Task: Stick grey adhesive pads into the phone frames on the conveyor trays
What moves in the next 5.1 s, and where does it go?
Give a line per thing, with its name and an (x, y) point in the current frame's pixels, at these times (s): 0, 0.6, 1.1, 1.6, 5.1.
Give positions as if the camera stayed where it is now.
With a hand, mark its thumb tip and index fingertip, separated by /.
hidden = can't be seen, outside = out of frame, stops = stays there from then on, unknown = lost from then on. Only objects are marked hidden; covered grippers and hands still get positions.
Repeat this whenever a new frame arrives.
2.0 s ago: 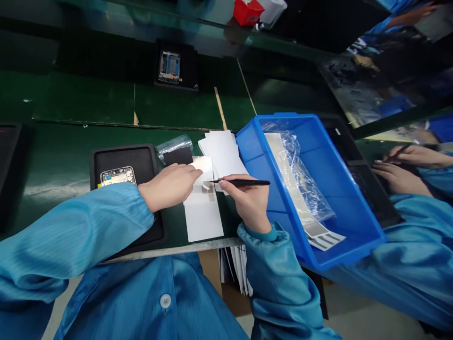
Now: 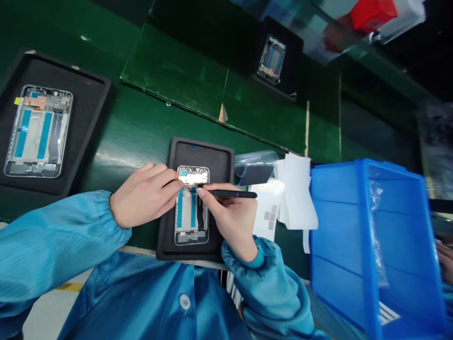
black tray with phone frame: (44, 127) (44, 127) (44, 127) (44, 127) (199, 205)
left hand: (178, 191)/(180, 186) (176, 191)/(180, 185) (179, 194)/(183, 188) (176, 196)/(189, 188) (246, 154)/(242, 139)

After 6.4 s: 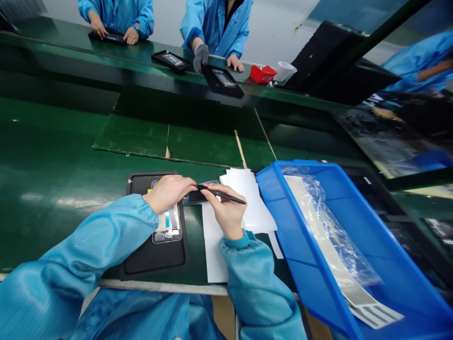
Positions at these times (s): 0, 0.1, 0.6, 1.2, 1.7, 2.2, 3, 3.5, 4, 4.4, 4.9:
black tweezers: (222, 195) (223, 195) (226, 189) (198, 200) (186, 187) (171, 191) (170, 191) (169, 192) (182, 193) (252, 222) (251, 228)
left hand: (195, 187)/(194, 186) (196, 188)/(194, 186) (199, 185)/(195, 181) (147, 186)/(153, 183) (155, 203)/(160, 183) (145, 212)/(151, 191) (139, 211)/(145, 202) (139, 211)/(145, 202) (138, 213)/(148, 205) (147, 203)/(157, 197) (212, 223)/(214, 220)
right hand: (203, 191)/(208, 187) (203, 191)/(207, 187) (211, 184)/(213, 183) (176, 198)/(183, 197) (169, 187)/(175, 187) (153, 196)/(160, 195) (151, 197)/(158, 197) (151, 198)/(157, 196) (163, 195)/(167, 193) (227, 220)/(235, 215) (234, 225)/(237, 222)

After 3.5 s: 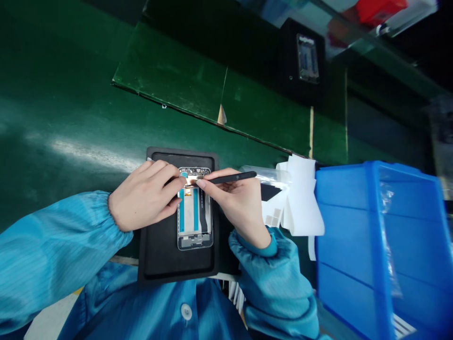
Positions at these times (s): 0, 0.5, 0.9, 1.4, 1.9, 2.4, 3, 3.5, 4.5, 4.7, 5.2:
black tweezers: (226, 178) (258, 189) (342, 244) (309, 234) (311, 235) (317, 239) (326, 256) (280, 233) (230, 195) stops
small grey adhesive pad: hidden hidden hidden hidden hidden (275, 221) (261, 237) (227, 225) (188, 190) stops
left hand: (177, 194)/(183, 182) (178, 198)/(188, 187) (198, 192)/(209, 183) (260, 219)/(259, 213) (261, 219)/(259, 213) (261, 218)/(258, 213) (264, 228)/(260, 232) (226, 214)/(225, 217) (180, 194)/(177, 193) stops
right hand: (198, 181)/(204, 179) (222, 184)/(227, 181) (298, 228)/(310, 224) (287, 225)/(289, 222) (288, 225)/(287, 221) (293, 228)/(294, 225) (284, 242)/(293, 235) (244, 225)/(252, 221) (200, 190)/(206, 191) stops

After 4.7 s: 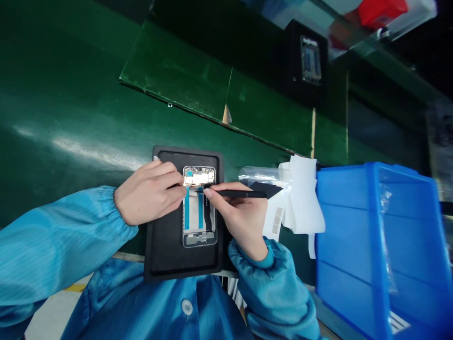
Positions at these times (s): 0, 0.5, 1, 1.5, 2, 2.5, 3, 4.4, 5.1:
black tweezers: (235, 194) (234, 193) (233, 195) (239, 191) (241, 189) (279, 199) (249, 200) (358, 216) (345, 197)
black tray with phone frame: (185, 213) (185, 213) (185, 213) (185, 213) (190, 219) (101, 175) hidden (82, 164) (82, 164)
black tray with phone frame: (306, 62) (306, 62) (306, 62) (306, 62) (306, 62) (306, 62) (306, 62) (164, 106) (200, 202)
small grey adhesive pad: (194, 188) (194, 188) (197, 189) (201, 190) (204, 190) hidden hidden hidden hidden
left hand: (186, 192)/(182, 191) (186, 192)/(182, 191) (185, 197)/(191, 189) (183, 198)/(195, 191) (160, 167)/(162, 152) (80, 91)/(72, 89) (221, 67)/(218, 57) (155, 59)/(151, 40) (270, 180)/(276, 159)
right hand: (206, 188)/(211, 189) (206, 189)/(211, 189) (206, 190)/(210, 188) (212, 188)/(216, 186) (216, 187)/(217, 185) (252, 202)/(248, 195) (238, 202)/(238, 200) (350, 197)/(342, 196) (327, 185)/(323, 179)

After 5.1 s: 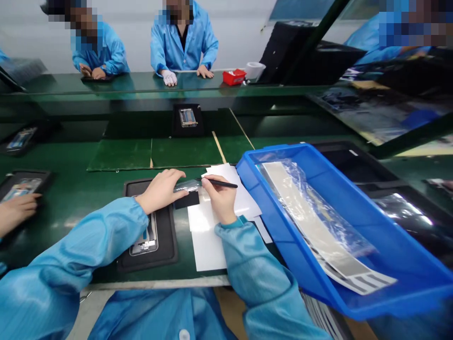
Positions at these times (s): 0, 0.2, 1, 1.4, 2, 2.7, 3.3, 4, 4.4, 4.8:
black tweezers: (219, 183) (218, 185) (213, 189) (212, 189) (221, 185) (185, 191) (165, 202) (167, 202) (159, 200) (159, 199)
left hand: (185, 190)/(184, 177) (191, 193)/(190, 184) (189, 186)/(188, 186) (188, 186)/(188, 186) (183, 187)/(182, 176) (128, 203)/(133, 202) (133, 209)/(135, 210) stops
right hand: (203, 181)/(205, 178) (203, 182)/(203, 181) (198, 186)/(200, 184) (198, 187)/(199, 185) (205, 181)/(207, 180) (172, 192)/(176, 192) (152, 201)/(157, 203) (154, 202)/(159, 203) (145, 200)/(149, 202) (145, 200)/(149, 202)

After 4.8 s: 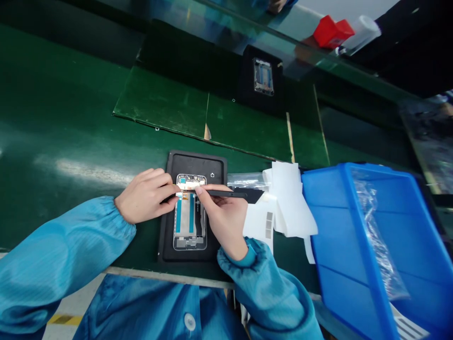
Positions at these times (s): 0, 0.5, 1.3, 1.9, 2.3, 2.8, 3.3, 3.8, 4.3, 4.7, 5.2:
black tweezers: (221, 193) (221, 191) (220, 191) (242, 196) (317, 242) (312, 246) (308, 244) (310, 246) (321, 250) (324, 266) (271, 237)
small grey adhesive pad: hidden hidden hidden hidden hidden hidden hidden hidden (277, 229) (267, 241) (223, 227)
left hand: (178, 195)/(179, 191) (176, 192)/(178, 187) (177, 196)/(181, 189) (178, 200)/(182, 192) (175, 200)/(183, 192) (253, 225)/(248, 220) (260, 226)/(261, 218) (261, 227)/(261, 218) (259, 225)/(263, 218) (267, 238)/(263, 238) (222, 222)/(221, 226)
right hand: (199, 187)/(200, 189) (198, 187)/(198, 188) (198, 187)/(198, 188) (218, 188)/(219, 187) (285, 225)/(289, 223) (291, 236)/(288, 232) (290, 235)/(287, 229) (291, 235)/(288, 230) (299, 238)/(298, 235) (290, 249)/(293, 245) (243, 230)/(247, 226)

